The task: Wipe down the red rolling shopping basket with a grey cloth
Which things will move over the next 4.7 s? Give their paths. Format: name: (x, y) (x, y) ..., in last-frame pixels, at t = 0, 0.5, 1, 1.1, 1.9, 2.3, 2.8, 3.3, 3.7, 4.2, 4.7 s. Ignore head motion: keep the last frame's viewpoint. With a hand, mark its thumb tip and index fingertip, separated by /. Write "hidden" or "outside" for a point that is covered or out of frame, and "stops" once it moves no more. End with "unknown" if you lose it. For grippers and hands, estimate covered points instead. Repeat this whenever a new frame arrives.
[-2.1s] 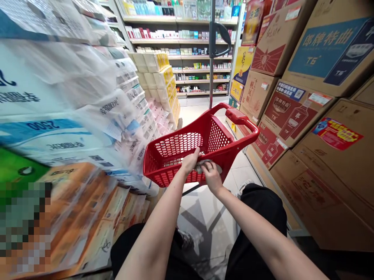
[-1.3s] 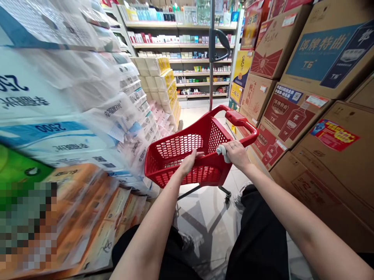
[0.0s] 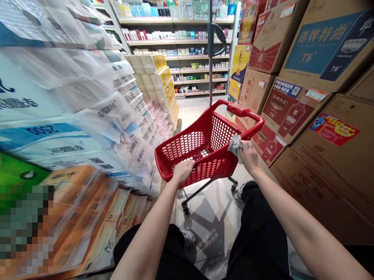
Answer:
grey cloth: (236, 145) (212, 168) (212, 162) (210, 164) (214, 168) (239, 132) (207, 153) (231, 141) (203, 159) (203, 166) (198, 170)
left hand: (194, 161)/(195, 166) (198, 160)/(198, 166) (199, 159)/(199, 164) (198, 159)/(199, 165) (195, 159)/(196, 163) (194, 159)/(196, 163) (193, 161)/(195, 166) (185, 165)/(183, 173) (188, 167)/(185, 177) stops
right hand: (241, 146)/(240, 141) (215, 164)/(212, 158) (215, 166)/(214, 160) (211, 168)/(209, 162) (222, 159)/(219, 153) (243, 134)/(240, 128) (211, 155)/(210, 152) (230, 135)/(232, 138) (201, 158)/(202, 155) (207, 165)/(206, 161) (200, 169)/(197, 166)

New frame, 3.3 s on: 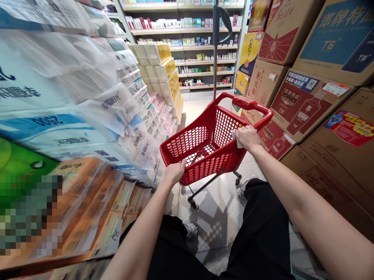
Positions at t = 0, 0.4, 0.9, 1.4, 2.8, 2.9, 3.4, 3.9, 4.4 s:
grey cloth: (237, 138) (208, 155) (207, 162) (201, 166) (231, 145) (229, 147) (217, 164) (220, 167) (216, 170)
left hand: (189, 161)/(187, 168) (192, 163)/(188, 172) (193, 163)/(189, 172) (193, 163)/(190, 171) (194, 164)/(190, 172) (196, 164)/(191, 173) stops
right hand: (236, 131)/(238, 134) (206, 154)/(207, 151) (211, 161)/(210, 157) (204, 165)/(201, 161) (233, 149)/(231, 141) (230, 152)/(231, 145) (221, 170)/(220, 161) (224, 165)/(223, 156) (221, 164)/(218, 157)

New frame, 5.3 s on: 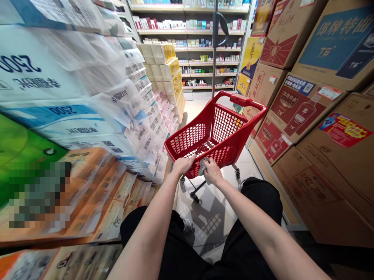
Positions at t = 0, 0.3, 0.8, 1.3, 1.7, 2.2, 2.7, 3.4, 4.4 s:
grey cloth: (203, 166) (208, 169) (201, 174) (212, 164) (216, 173) (222, 172) (215, 171) (217, 163) (209, 155)
left hand: (194, 159)/(192, 162) (194, 158)/(191, 165) (193, 161)/(191, 162) (195, 159)/(189, 169) (195, 159)/(189, 168) (195, 159)/(190, 168) (195, 159)/(190, 168) (194, 159)/(190, 167) (191, 160)/(187, 169)
right hand: (207, 169)/(202, 160) (211, 172)/(205, 164) (204, 175)/(197, 167) (216, 169)/(213, 159) (219, 166)/(215, 157) (224, 170)/(222, 161) (219, 168)/(214, 160) (220, 164)/(215, 156) (212, 154)/(206, 149)

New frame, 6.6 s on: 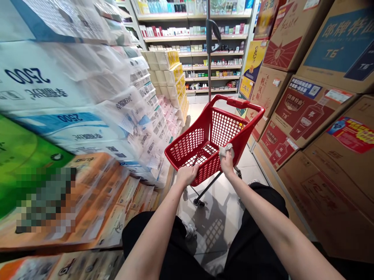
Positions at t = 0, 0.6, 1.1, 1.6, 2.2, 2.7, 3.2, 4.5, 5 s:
red rolling shopping basket: (212, 143) (210, 144) (212, 144) (212, 147) (205, 150) (205, 149) (202, 149) (203, 144) (202, 143)
grey cloth: hidden (220, 157) (240, 136) (209, 164) (219, 153) (209, 163) (213, 155) hidden (214, 158)
left hand: (198, 165)/(194, 174) (195, 167)/(192, 176) (196, 166)/(193, 176) (198, 170)/(195, 177) (203, 177)/(199, 179) (201, 181)/(197, 181) (188, 175)/(186, 182) (199, 171)/(197, 178) (203, 171)/(201, 177)

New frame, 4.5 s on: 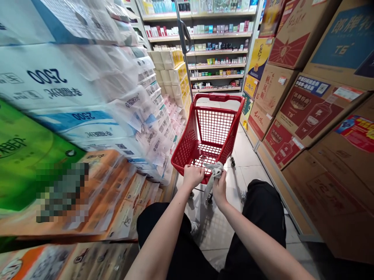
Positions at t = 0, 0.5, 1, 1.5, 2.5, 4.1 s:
grey cloth: hidden (219, 156) (222, 149) (224, 152) (227, 139) (232, 153)
left hand: (204, 168)/(202, 175) (208, 168)/(206, 174) (212, 171)/(209, 177) (214, 169)/(211, 174) (213, 168)/(208, 174) (219, 166)/(215, 170)

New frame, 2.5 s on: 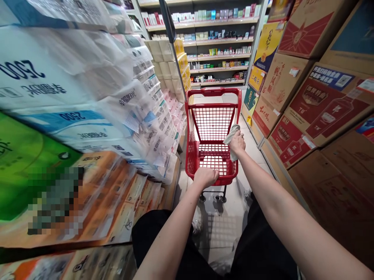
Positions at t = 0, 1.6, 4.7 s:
red rolling shopping basket: (213, 140) (217, 136) (215, 131)
grey cloth: (233, 138) (238, 154) hidden
left hand: (218, 170)/(212, 177) (225, 169)/(220, 172) (231, 159)/(226, 165)
right hand: (237, 138)/(239, 131) (240, 158)/(243, 153) unknown

